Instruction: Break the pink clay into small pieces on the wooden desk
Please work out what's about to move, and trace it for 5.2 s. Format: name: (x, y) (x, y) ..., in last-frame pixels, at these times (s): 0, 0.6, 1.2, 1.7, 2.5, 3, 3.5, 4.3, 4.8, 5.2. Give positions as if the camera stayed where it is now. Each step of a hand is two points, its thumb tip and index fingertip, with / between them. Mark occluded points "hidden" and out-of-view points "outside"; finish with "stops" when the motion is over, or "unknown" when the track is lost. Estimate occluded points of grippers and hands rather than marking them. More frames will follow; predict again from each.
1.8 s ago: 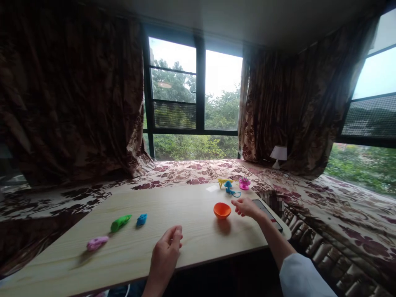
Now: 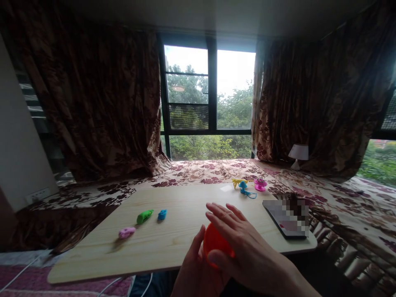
orange bowl: (216, 243) (221, 260) (224, 269) (222, 269) (230, 271) (229, 268) (232, 274) (232, 268) (230, 267) (227, 262)
left hand: (208, 229)/(224, 223) (205, 231)/(231, 238) (207, 237)/(221, 234) (207, 235)/(228, 243) (209, 239)/(245, 266) (212, 240)/(244, 260) unknown
right hand: (214, 256)/(207, 218) (222, 234)/(215, 238) (222, 239)/(212, 241) (223, 237)/(210, 237) (223, 256)/(211, 246) (224, 260)/(209, 235) (224, 258)/(212, 248) (227, 251)/(214, 238) (222, 241)/(213, 238) (220, 238)/(210, 234)

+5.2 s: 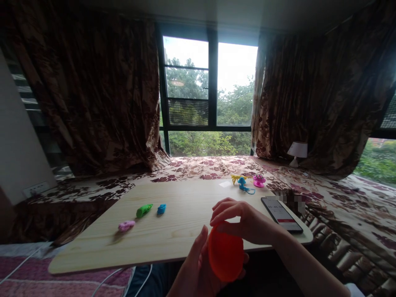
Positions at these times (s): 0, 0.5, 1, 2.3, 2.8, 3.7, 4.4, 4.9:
orange bowl: (225, 253) (220, 245) (220, 243) (222, 241) (224, 247) (224, 250) (220, 246) (222, 248)
left hand: (210, 226)/(232, 229) (210, 224)/(223, 224) (210, 226)/(226, 227) (208, 228)/(225, 223) (211, 226)/(229, 226) (212, 227)/(230, 228) (209, 230)/(224, 222) (210, 231)/(225, 225)
right hand: (219, 230)/(209, 227) (213, 227)/(206, 223) (213, 228)/(204, 219) (217, 232)/(208, 222) (219, 238)/(212, 232) (218, 238)/(209, 232) (218, 236)/(212, 231) (214, 237)/(211, 235)

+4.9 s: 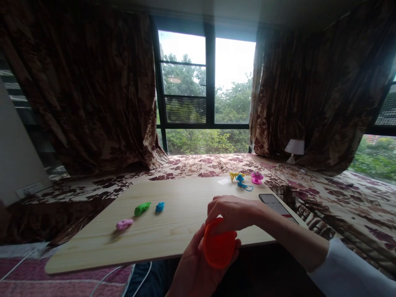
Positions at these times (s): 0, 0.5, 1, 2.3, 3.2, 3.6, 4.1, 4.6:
orange bowl: (220, 244) (220, 243) (216, 239) (213, 236) (212, 235) (210, 234) (212, 240) (208, 237)
left hand: (208, 228)/(223, 222) (206, 227)/(227, 225) (206, 226)/(219, 217) (203, 227)/(215, 218) (202, 228)/(214, 219) (200, 226)/(213, 219) (202, 226)/(214, 220) (198, 223)/(208, 215)
right hand: (212, 234)/(209, 232) (215, 227)/(207, 228) (212, 226)/(210, 229) (208, 231)/(204, 229) (209, 224)/(207, 222) (209, 226)/(207, 219) (208, 229)/(210, 230) (203, 229)/(204, 224)

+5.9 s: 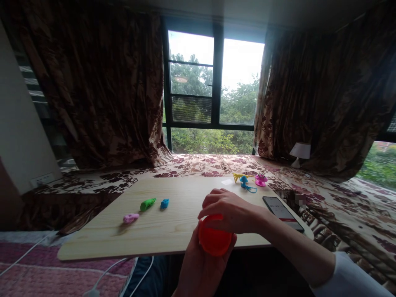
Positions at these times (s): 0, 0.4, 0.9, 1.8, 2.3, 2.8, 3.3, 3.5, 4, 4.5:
right hand: (209, 223)/(202, 224) (218, 216)/(213, 219) (211, 223)/(215, 225) (214, 220)/(212, 219) (211, 227)/(213, 227) (215, 221)/(212, 214) (210, 222)/(212, 222) (210, 223)/(213, 222) (214, 220)/(216, 223) (208, 223)/(215, 224)

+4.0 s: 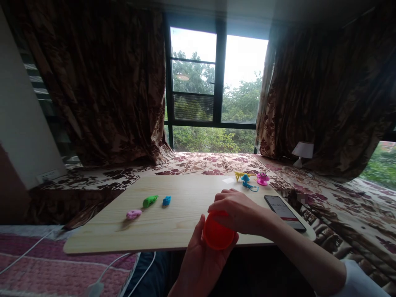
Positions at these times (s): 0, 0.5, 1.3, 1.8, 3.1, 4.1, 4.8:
orange bowl: (219, 230) (217, 231) (217, 229) (220, 239) (217, 238) (224, 235) (222, 234)
right hand: (216, 218)/(218, 220) (210, 220)/(217, 222) (214, 214)/(218, 219) (215, 222)/(213, 225) (213, 229)/(215, 230) (216, 225)/(211, 227) (216, 226)/(216, 227)

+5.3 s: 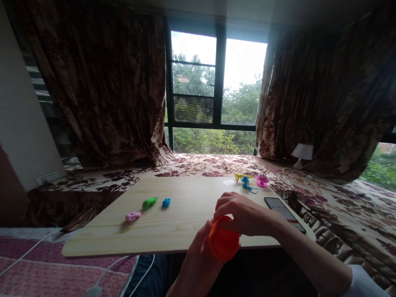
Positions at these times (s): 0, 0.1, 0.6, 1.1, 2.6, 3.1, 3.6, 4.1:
orange bowl: (225, 239) (224, 247) (217, 242) (219, 240) (215, 243) (215, 239) (219, 236) (215, 236)
left hand: (211, 221)/(226, 218) (214, 222)/(233, 224) (210, 224)/(219, 220) (209, 221)/(218, 216) (209, 223)/(221, 220) (211, 223)/(219, 218) (208, 220)/(220, 215) (207, 221)/(215, 217)
right hand: (222, 223)/(216, 226) (222, 227)/(216, 231) (216, 225)/(217, 227) (216, 227)/(211, 222) (212, 230)/(213, 233) (213, 230)/(209, 225) (214, 225)/(211, 224) (211, 223)/(215, 226)

